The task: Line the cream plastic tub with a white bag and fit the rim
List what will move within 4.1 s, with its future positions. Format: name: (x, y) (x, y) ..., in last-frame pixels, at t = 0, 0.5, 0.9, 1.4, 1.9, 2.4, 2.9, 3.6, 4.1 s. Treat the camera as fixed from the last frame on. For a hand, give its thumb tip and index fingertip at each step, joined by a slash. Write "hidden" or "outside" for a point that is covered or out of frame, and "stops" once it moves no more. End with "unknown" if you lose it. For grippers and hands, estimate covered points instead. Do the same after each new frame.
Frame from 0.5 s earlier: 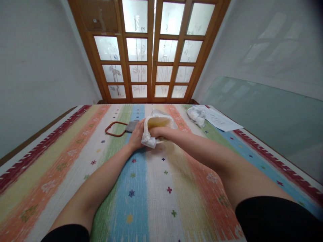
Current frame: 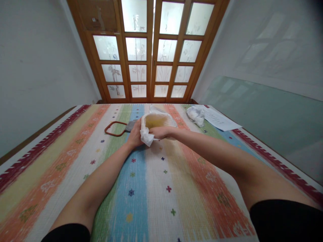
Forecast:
cream plastic tub: (156, 131) (152, 131) (148, 132) (151, 130) (152, 130) stops
white plastic liner bag: (152, 130) (149, 121) (146, 120) (149, 120) (152, 121) stops
right hand: (149, 136)/(148, 138) (150, 131)/(146, 126) (150, 132)/(145, 123) (158, 133)/(155, 126) (162, 128)/(159, 127) (160, 130)/(158, 132) (165, 113)/(161, 114) (162, 123)/(159, 106) (158, 131)/(160, 107)

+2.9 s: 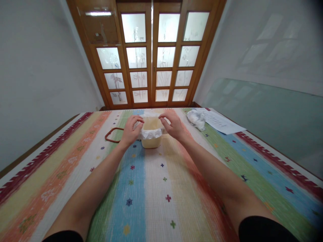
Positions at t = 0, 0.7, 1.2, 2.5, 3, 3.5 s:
left hand: (141, 123)/(142, 123) (147, 126)/(143, 113) (149, 138)/(142, 115) unknown
right hand: (161, 119)/(158, 120) (159, 129)/(157, 112) (156, 137)/(158, 113) (153, 134)/(163, 115) (152, 135)/(161, 116) (161, 126)/(167, 113)

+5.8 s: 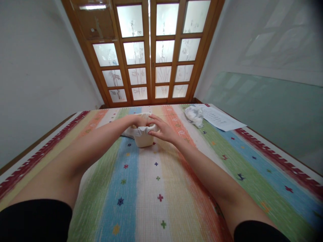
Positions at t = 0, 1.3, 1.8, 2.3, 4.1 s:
cream plastic tub: (144, 136) (142, 138) (142, 139) (141, 140) (140, 144)
white plastic liner bag: (142, 128) (139, 131) (139, 133) (140, 133) (134, 141)
left hand: (151, 118)/(152, 116) (145, 127)/(145, 131) unknown
right hand: (148, 133)/(147, 126) (145, 138)/(149, 129) (145, 140)/(145, 123) (145, 145)/(143, 129) (149, 147)/(144, 121)

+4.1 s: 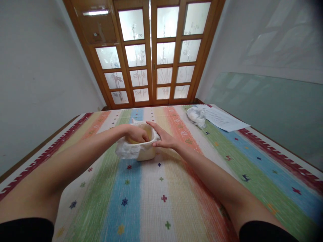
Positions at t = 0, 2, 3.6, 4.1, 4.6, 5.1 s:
white plastic liner bag: (137, 142) (145, 149) (140, 145) (142, 141) (143, 139) (143, 142)
left hand: (144, 145)/(145, 150) (148, 156)/(152, 158) (147, 146)/(151, 145) (147, 149)/(150, 149) unknown
right hand: (153, 147)/(147, 122) (155, 119)/(151, 117) (153, 122)/(145, 126) (158, 117)/(148, 123) (156, 120)/(146, 123) (153, 120)/(148, 123)

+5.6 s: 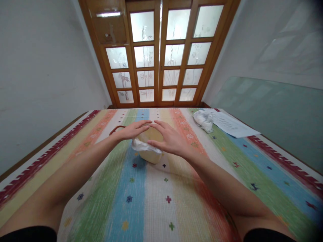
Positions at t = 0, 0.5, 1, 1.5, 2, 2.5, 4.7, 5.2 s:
cream plastic tub: (150, 147) (151, 145) (151, 142) (151, 140) (151, 137) (151, 137) (154, 143) (154, 144)
white plastic liner bag: (147, 140) (150, 136) (152, 134) (151, 133) (152, 132) (151, 132) (153, 140) (153, 139)
left hand: (150, 128)/(153, 123) (146, 146)/(147, 120) (150, 145)/(143, 120) (147, 146)/(138, 120) (136, 130)/(135, 122) (141, 134)/(142, 124) (161, 144)/(161, 143) unknown
right hand: (148, 142)/(149, 125) (151, 149)/(151, 127) (155, 145)/(159, 118) (156, 143)/(159, 118) (171, 123)/(171, 117) (158, 134)/(161, 119) (165, 137)/(160, 120) (161, 142)/(160, 119)

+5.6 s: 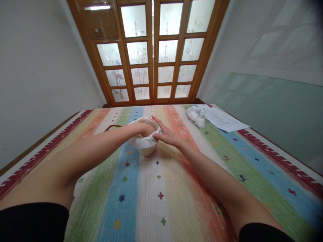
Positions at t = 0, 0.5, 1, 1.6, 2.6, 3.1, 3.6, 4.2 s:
cream plastic tub: (146, 141) (144, 138) (143, 137) (139, 139) (140, 140) (138, 138) stops
white plastic liner bag: (145, 136) (142, 132) (141, 132) (137, 135) (138, 130) stops
right hand: (153, 137)/(152, 116) (157, 127)/(155, 115) (152, 132)/(152, 113) (147, 139)/(146, 119) (146, 138)/(145, 125) (145, 137)/(146, 126) (148, 140)/(149, 116) (144, 139)/(145, 110)

